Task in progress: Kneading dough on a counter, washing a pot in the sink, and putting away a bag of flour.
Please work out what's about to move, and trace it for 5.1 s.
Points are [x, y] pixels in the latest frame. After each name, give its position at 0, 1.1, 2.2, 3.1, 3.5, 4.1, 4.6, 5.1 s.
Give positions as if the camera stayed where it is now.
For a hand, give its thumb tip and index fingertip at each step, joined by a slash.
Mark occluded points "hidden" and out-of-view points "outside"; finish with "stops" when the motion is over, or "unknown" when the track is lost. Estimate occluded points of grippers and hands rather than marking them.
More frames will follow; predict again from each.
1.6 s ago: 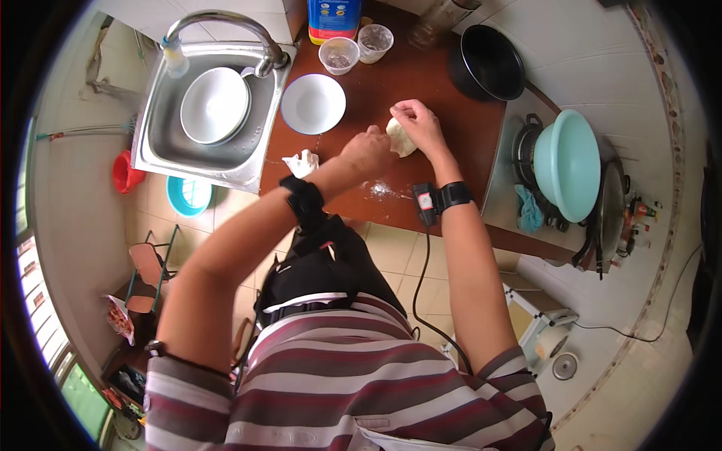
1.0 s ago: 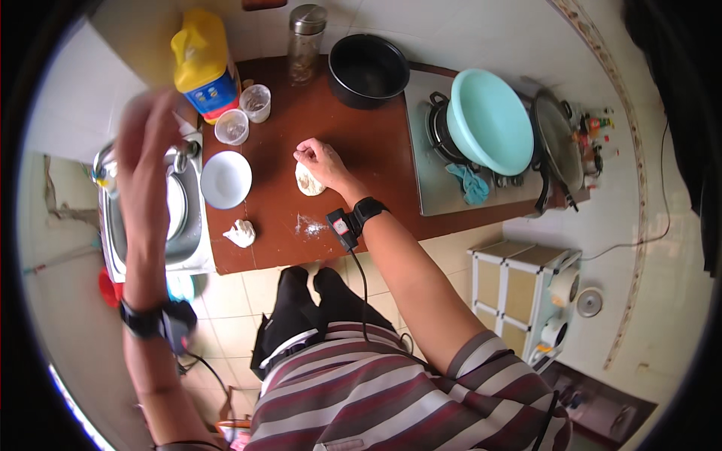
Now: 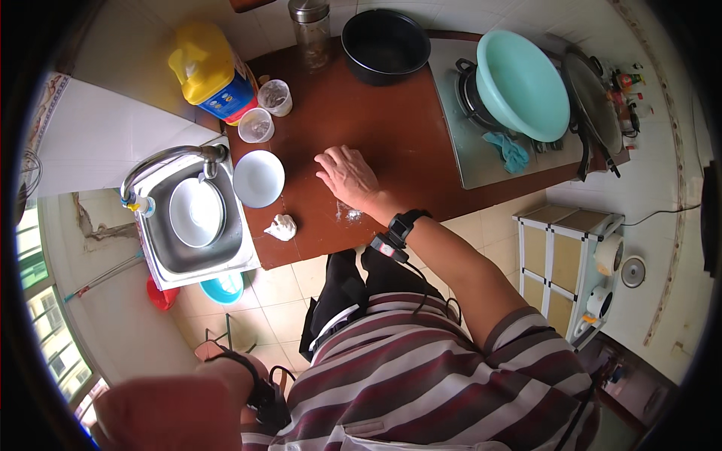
lump of white dough: hidden [335, 141] hidden [353, 183] [352, 175] [351, 163] [327, 165] [338, 180]
right hand: [322, 173]/[325, 160] [343, 97]/[338, 97] [343, 157]/[344, 131] [361, 175]/[358, 164] [339, 177]/[335, 150] [344, 126]/[345, 111] [332, 152]/[334, 148] [353, 188]/[345, 163]

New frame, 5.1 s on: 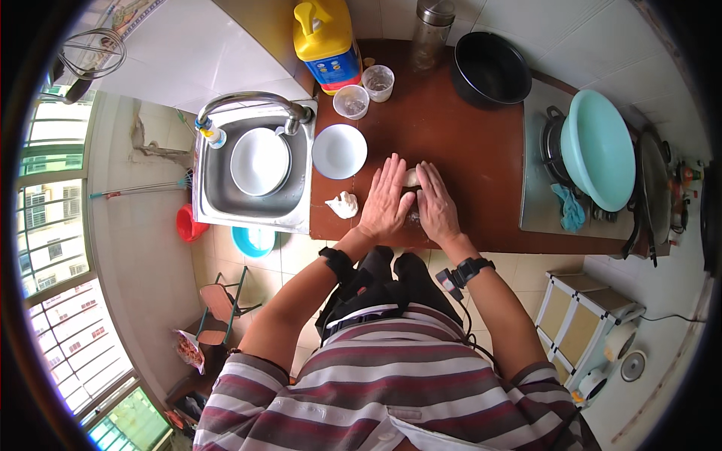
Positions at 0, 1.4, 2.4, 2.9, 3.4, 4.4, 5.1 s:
lump of white dough: [411, 178] hidden [405, 146] [406, 146] [417, 143] hidden [417, 177]
left hand: [412, 196]/[402, 162] [428, 210]/[408, 167] [401, 144]/[391, 124] [433, 169]/[433, 172] [408, 144]/[409, 127] [408, 165]/[403, 138] [415, 202]/[415, 173]
right hand: [422, 191]/[423, 165] [409, 169]/[411, 149] [448, 129]/[427, 124] [482, 138]/[435, 126] [427, 154]/[427, 127] [410, 155]/[419, 130] [420, 187]/[420, 161]

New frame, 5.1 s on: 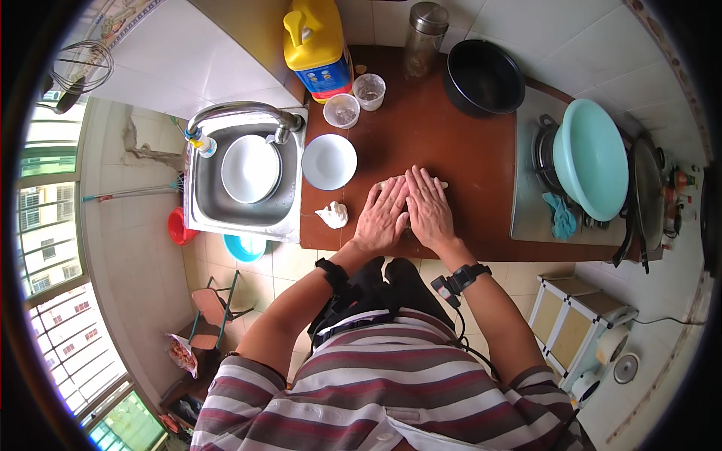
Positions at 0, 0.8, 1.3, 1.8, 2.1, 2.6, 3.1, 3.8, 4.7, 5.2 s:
lump of white dough: [408, 185] [410, 189] [410, 189] [454, 179] [410, 200] [412, 174] [404, 168] hidden [408, 197] [414, 177]
left hand: [406, 210]/[406, 180] [404, 195]/[405, 169] [403, 191]/[401, 163] [402, 168]/[399, 142] [402, 207]/[402, 180] [397, 188]/[397, 158] [391, 168]/[390, 143] [409, 163]/[408, 137] [404, 193]/[404, 165] [403, 183]/[402, 164]
right hand: [410, 195]/[411, 168] [411, 190]/[412, 164] [407, 184]/[408, 159] [407, 162]/[409, 137] [408, 203]/[410, 177] [423, 185]/[425, 162] [413, 176]/[411, 156] [415, 165]/[419, 141] [413, 196]/[414, 169] [420, 187]/[424, 164]

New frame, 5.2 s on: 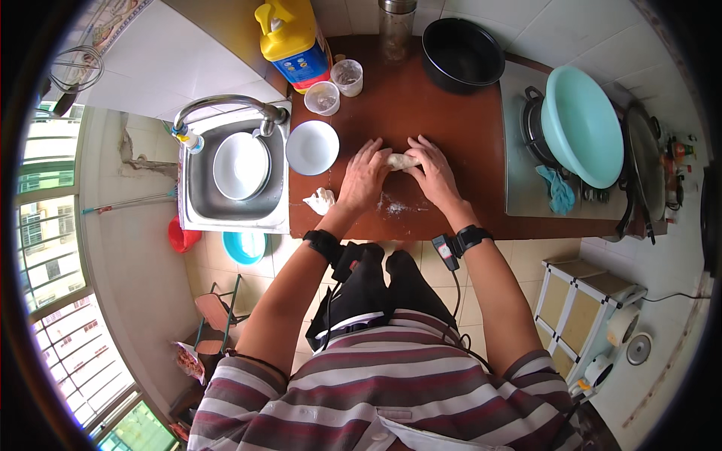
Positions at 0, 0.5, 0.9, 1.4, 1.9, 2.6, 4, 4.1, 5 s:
lump of white dough: [400, 161] [389, 151] [397, 144] hidden hidden [398, 136] [403, 141] [407, 145] [397, 135]
left hand: [390, 167]/[387, 149] [389, 151]/[379, 134] [398, 152]/[388, 133] [395, 171]/[394, 155] [375, 174]/[368, 162] [381, 173]/[373, 161] [382, 174]/[374, 161] [380, 173]/[373, 160] [377, 168]/[370, 161]
right hand: [408, 170]/[409, 147] [400, 161]/[401, 129] [402, 148]/[399, 133] [388, 128]/[389, 113] [382, 136]/[393, 109] [398, 120]/[401, 105] [378, 107]/[386, 85] [376, 114]/[384, 90] [392, 105]/[401, 91]

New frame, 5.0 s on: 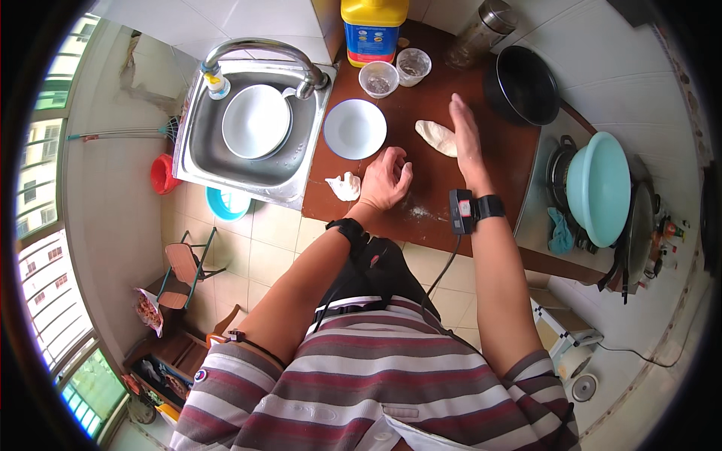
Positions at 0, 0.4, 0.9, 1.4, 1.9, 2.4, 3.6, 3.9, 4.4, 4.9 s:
lump of white dough: [438, 138] [448, 142] [441, 145] [434, 147] [428, 143] hidden [430, 159] [435, 166] [439, 157] [442, 148]
left hand: [412, 165]/[405, 156] [413, 163]/[406, 153] [417, 169]/[411, 155] [420, 178]/[414, 162] [415, 171]/[409, 156] [409, 172]/[405, 159] [425, 172]/[418, 150] [439, 154]/[427, 125] [419, 175]/[426, 144] [418, 178]/[422, 151]
right hand: [445, 108]/[454, 95] [444, 127]/[457, 118] [435, 139]/[446, 130] [438, 100]/[451, 81] [430, 147]/[431, 130] [426, 122]/[438, 108] [479, 130]/[484, 129] [431, 125]/[431, 125] [421, 167]/[427, 139] [445, 94]/[452, 77]

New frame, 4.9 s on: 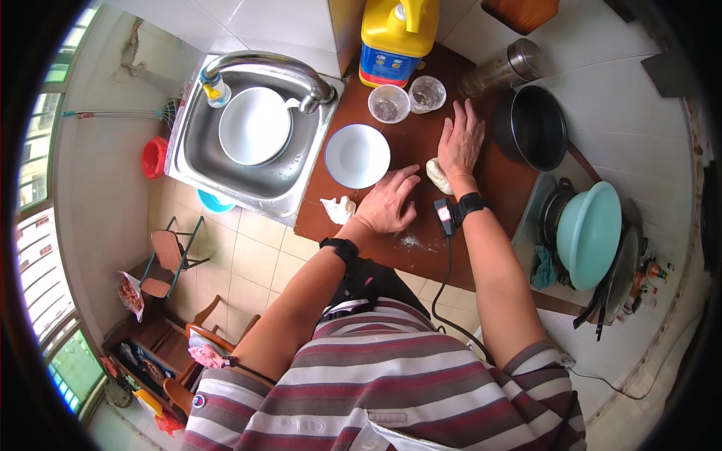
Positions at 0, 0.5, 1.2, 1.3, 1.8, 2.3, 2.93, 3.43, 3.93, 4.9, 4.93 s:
lump of white dough: [439, 175] [431, 172] [427, 166] [426, 165] [433, 206] [439, 205] [427, 186] [433, 178] [439, 170] hidden hidden
left hand: [411, 205]/[419, 178] [409, 199]/[414, 176] [408, 204]/[416, 185] [407, 205]/[415, 186] [404, 197]/[409, 179] [405, 191]/[409, 180] [420, 194]/[419, 170] [405, 196]/[418, 167] stops
right hand: [449, 120]/[458, 103] [436, 177]/[442, 159] [429, 160]/[442, 135] [437, 139]/[452, 117] [421, 165]/[429, 142] [434, 200]/[433, 167] [425, 171]/[441, 174] [419, 173]/[433, 148] [452, 136]/[459, 131] [431, 204]/[436, 181] [431, 201]/[436, 177]

